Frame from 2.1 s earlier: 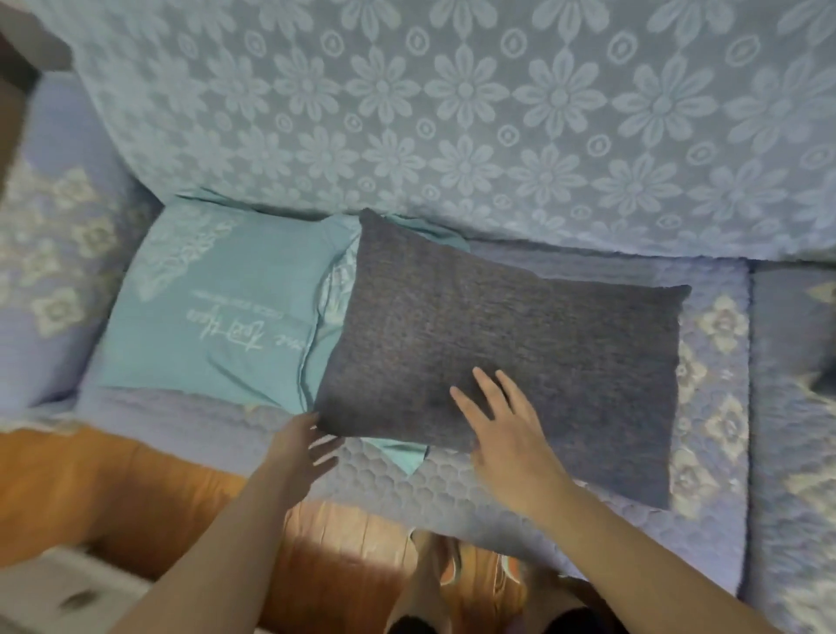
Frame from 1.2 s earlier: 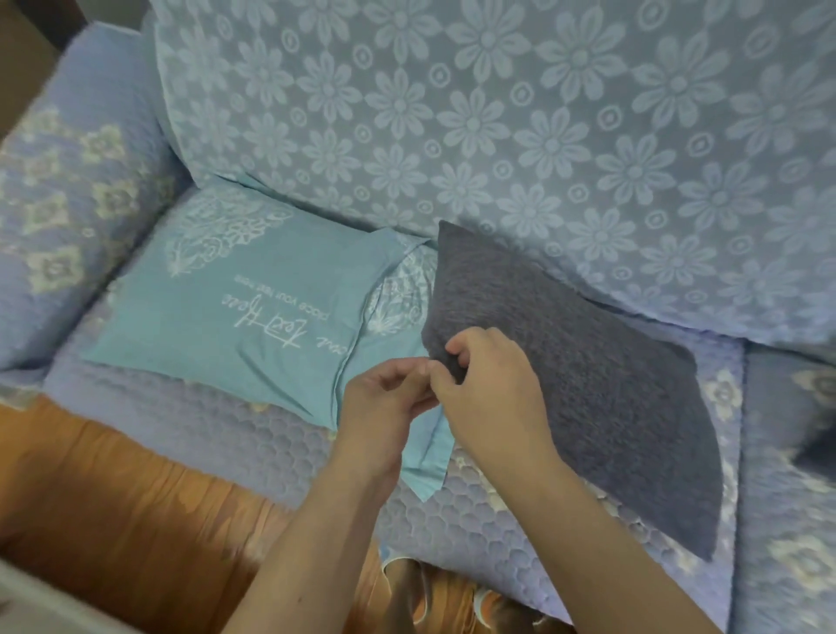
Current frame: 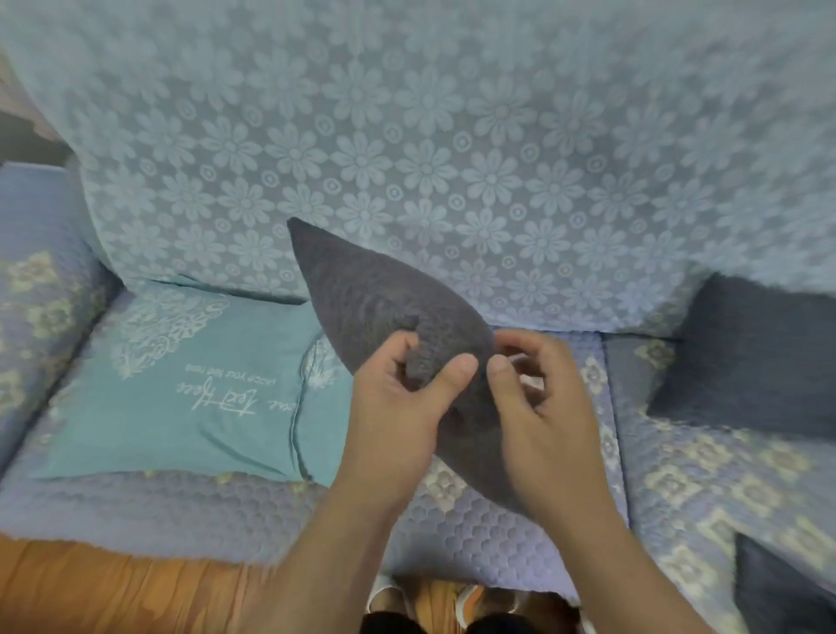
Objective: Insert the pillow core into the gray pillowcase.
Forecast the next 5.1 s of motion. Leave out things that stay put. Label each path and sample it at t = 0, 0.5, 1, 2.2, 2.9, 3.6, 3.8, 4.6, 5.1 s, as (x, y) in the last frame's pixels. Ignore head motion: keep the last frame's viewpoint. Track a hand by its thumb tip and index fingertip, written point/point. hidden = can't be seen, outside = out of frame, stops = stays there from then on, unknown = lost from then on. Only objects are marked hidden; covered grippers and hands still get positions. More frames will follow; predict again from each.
dark gray pillow: (418, 353) (480, 458) (438, 461) (308, 409) (263, 509) (364, 369) (394, 404) (419, 410) (463, 411)
left hand: (467, 359)/(456, 350) (486, 416)/(506, 413) (426, 401)/(439, 402) (179, 368)/(153, 384) (244, 470)/(177, 420) (121, 267)/(121, 233) (170, 371)/(143, 363) (283, 278)/(304, 292) (316, 225)/(325, 265)
right hand: (496, 353)/(489, 337) (502, 398)/(512, 394) (454, 411)/(453, 403) (370, 411)/(398, 361) (285, 390)/(300, 412) (624, 344)/(597, 341) (608, 308)/(579, 303) (671, 365)/(618, 380) (708, 361)/(659, 380)

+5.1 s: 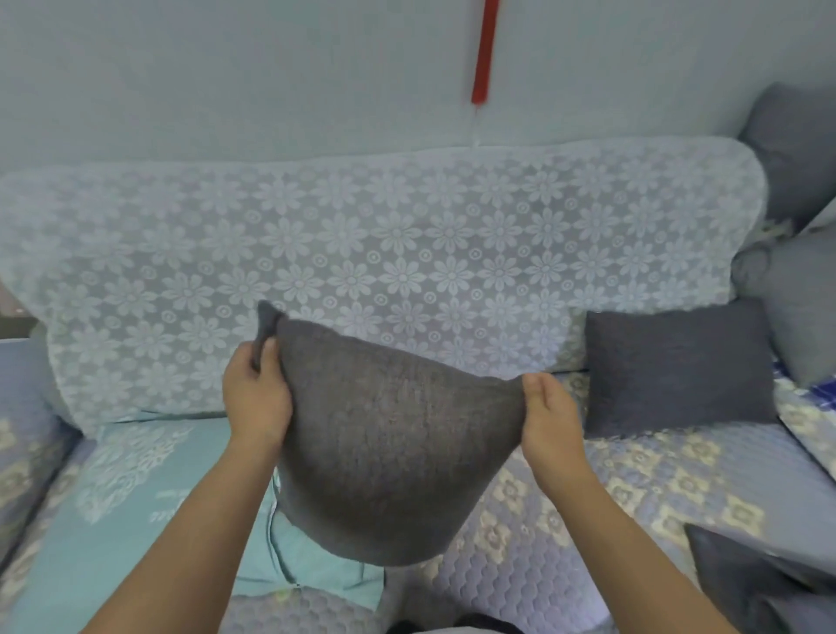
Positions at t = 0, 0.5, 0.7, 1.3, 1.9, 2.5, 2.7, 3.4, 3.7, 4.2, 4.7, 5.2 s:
dark gray pillow: (389, 444) (455, 500) (469, 508) (473, 505) (477, 511) (479, 487) (483, 512) (494, 458) (489, 393) (510, 386) stops
teal pillow with white print: (176, 516) (176, 516) (176, 516) (176, 516) (176, 516) (176, 516) (176, 516) (176, 516) (176, 516) (176, 516) (225, 523) (213, 520)
left hand: (267, 341)/(277, 366) (468, 497)/(448, 477) (462, 477)/(444, 469) (455, 447)/(438, 434) (479, 519)/(460, 507) (486, 437)/(463, 441) (482, 553)/(461, 517) (394, 445)/(394, 452) (409, 336)/(399, 337) (348, 492)/(339, 483) (269, 490)/(251, 479) (290, 476)/(291, 476)
right hand: (530, 372)/(510, 391) (571, 470)/(577, 459) (502, 451)/(502, 438) (472, 442)/(480, 419) (524, 493)/(527, 487) (511, 446)/(514, 434) (536, 527)/(535, 501) (586, 428)/(581, 434) (580, 337)/(570, 337) (443, 460)/(438, 464) (236, 545)/(242, 533) (295, 527)/(281, 524)

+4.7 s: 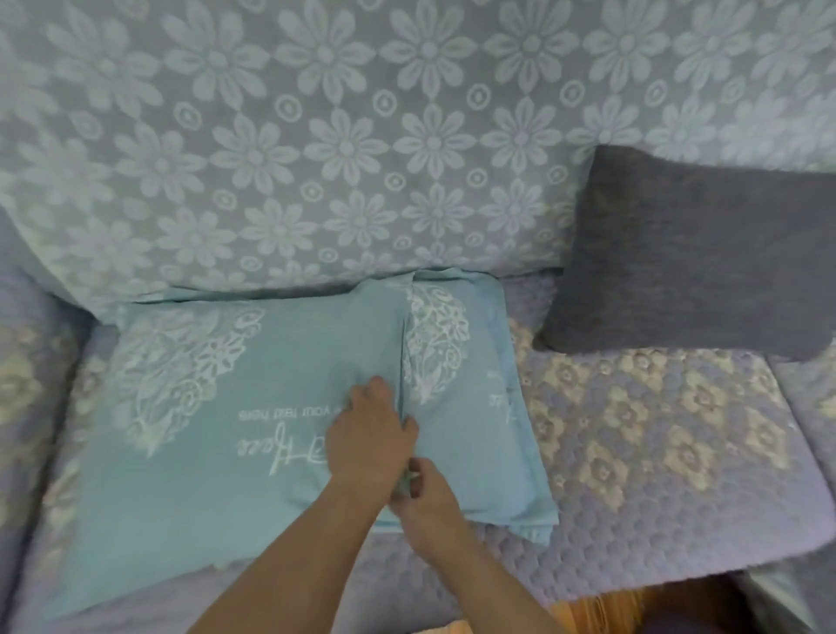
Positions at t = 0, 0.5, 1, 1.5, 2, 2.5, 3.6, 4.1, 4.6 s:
teal pillow with white print: (300, 418) (296, 412) (314, 415) (311, 416) (323, 422) (337, 403) (257, 432) (295, 475) (309, 470)
left hand: (410, 410)/(379, 394) (447, 393)/(443, 391) (381, 397)/(380, 413) (404, 406)/(406, 416) (407, 340)/(444, 340) (468, 374)/(465, 334) outside (246, 511)/(242, 463) (260, 436)/(267, 419)
right hand: (382, 492)/(385, 473) (463, 465)/(444, 462) (420, 369)/(415, 370) (390, 379)/(367, 388) (431, 504)/(433, 493) (498, 496)/(487, 510) (481, 314)/(486, 330) (266, 506)/(271, 462) (410, 425)/(426, 395)

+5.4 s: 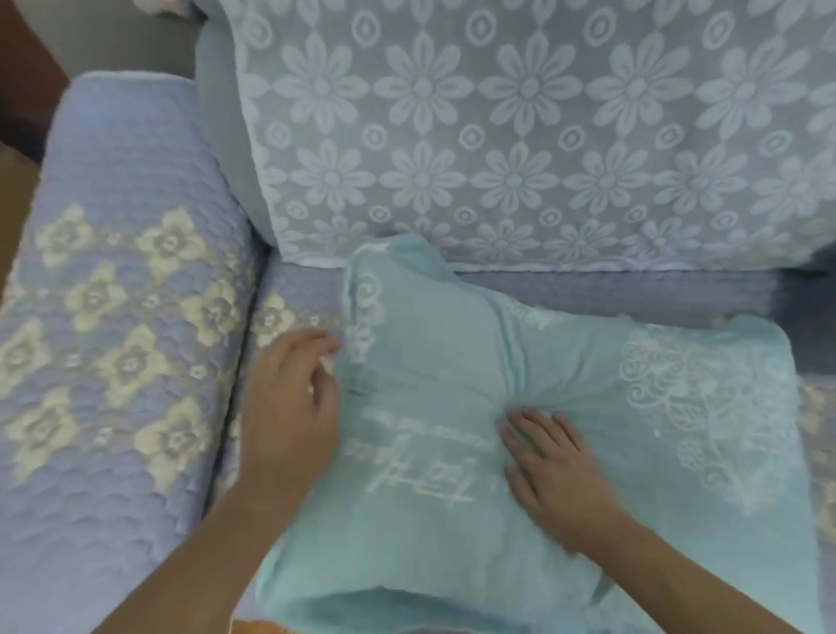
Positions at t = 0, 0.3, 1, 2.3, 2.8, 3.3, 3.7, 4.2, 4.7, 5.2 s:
teal pillow with white print: (549, 457) (540, 434) (540, 451) (569, 459) (516, 453) (502, 455) (478, 466) (493, 483) (498, 464) (491, 478)
left hand: (315, 363)/(331, 340) (394, 408)/(393, 395) (395, 451)/(386, 418) (367, 440)/(362, 404) (303, 411)/(296, 422) (231, 501)/(235, 494) (306, 520)/(309, 527) (325, 484)/(333, 484) (339, 510)/(349, 512) (322, 482)/(328, 476)
right hand: (508, 464)/(503, 433) (454, 397)/(453, 384) (455, 433)/(461, 394) (522, 472)/(521, 437) (364, 498)/(352, 449) (320, 422)/(311, 397) (324, 473)/(336, 436) (345, 451)/(356, 459) (363, 404)/(365, 377) (378, 389)/(394, 388)

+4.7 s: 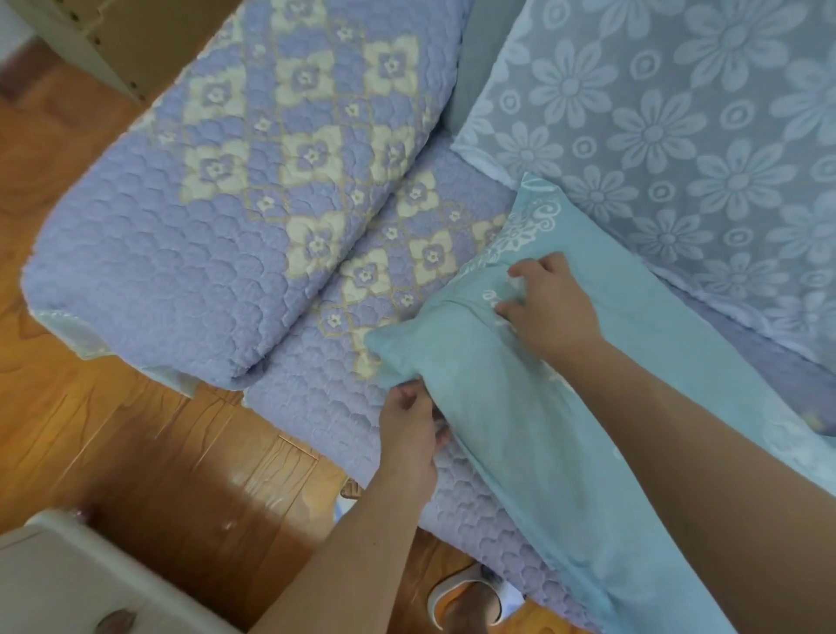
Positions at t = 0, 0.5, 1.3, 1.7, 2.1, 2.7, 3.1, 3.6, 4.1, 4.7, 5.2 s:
teal pillow with white print: (607, 412) (602, 418) (599, 404) (605, 403) (607, 403) (609, 400) (610, 399) (611, 392) (689, 389) (689, 429) (580, 388)
left hand: (433, 377)/(435, 385) (447, 343)/(445, 343) (411, 367)/(419, 386) (413, 364)/(421, 386) (418, 361)/(426, 381) (483, 263)/(463, 284) (544, 316)/(495, 303) (520, 321)/(478, 285) (558, 355)/(530, 306) (564, 291)/(543, 271) (606, 382)/(611, 339)
right hand: (499, 302)/(510, 282) (518, 298)/(534, 303) (514, 262)/(528, 263) (515, 273)/(537, 270) (571, 238)/(570, 233) (572, 268)/(579, 287) (574, 205)/(578, 187) (650, 116)/(651, 127) (628, 191)/(666, 143) (751, 440)/(779, 431) (726, 487)/(747, 476)

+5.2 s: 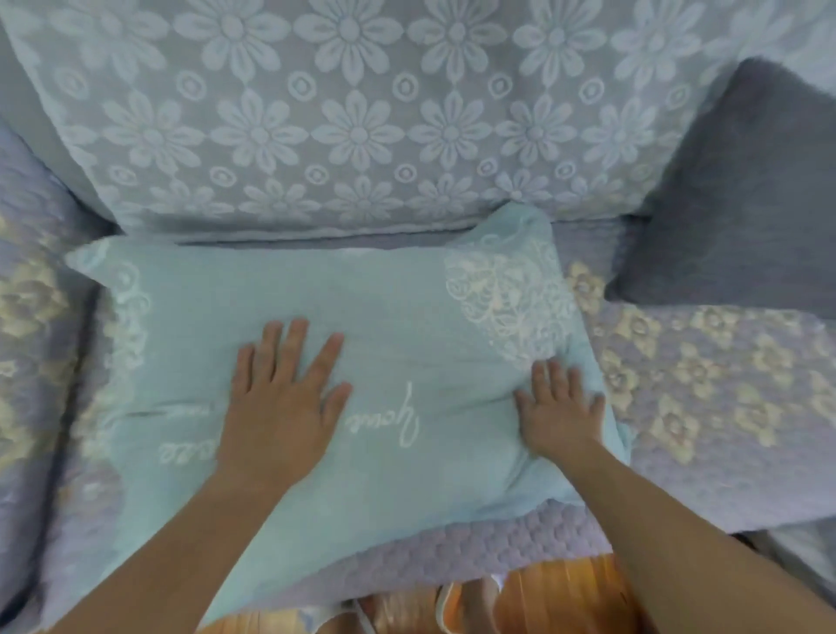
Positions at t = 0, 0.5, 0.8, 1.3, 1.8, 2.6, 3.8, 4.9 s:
teal pillow with white print: (346, 392) (362, 388) (371, 393) (407, 387) (421, 389) (412, 340) (496, 208) outside
left hand: (340, 383)/(331, 338) (335, 371)/(314, 330) (391, 351)/(385, 293) (491, 399)/(482, 355) (289, 400)/(260, 369) (375, 272)/(358, 245) (428, 321)/(400, 262) outside
right hand: (522, 381)/(541, 355) (572, 405)/(605, 394) (638, 434)/(620, 444) (697, 481)/(706, 485) (482, 337)/(492, 304) (462, 271)/(474, 246) (586, 299)/(616, 263) outside

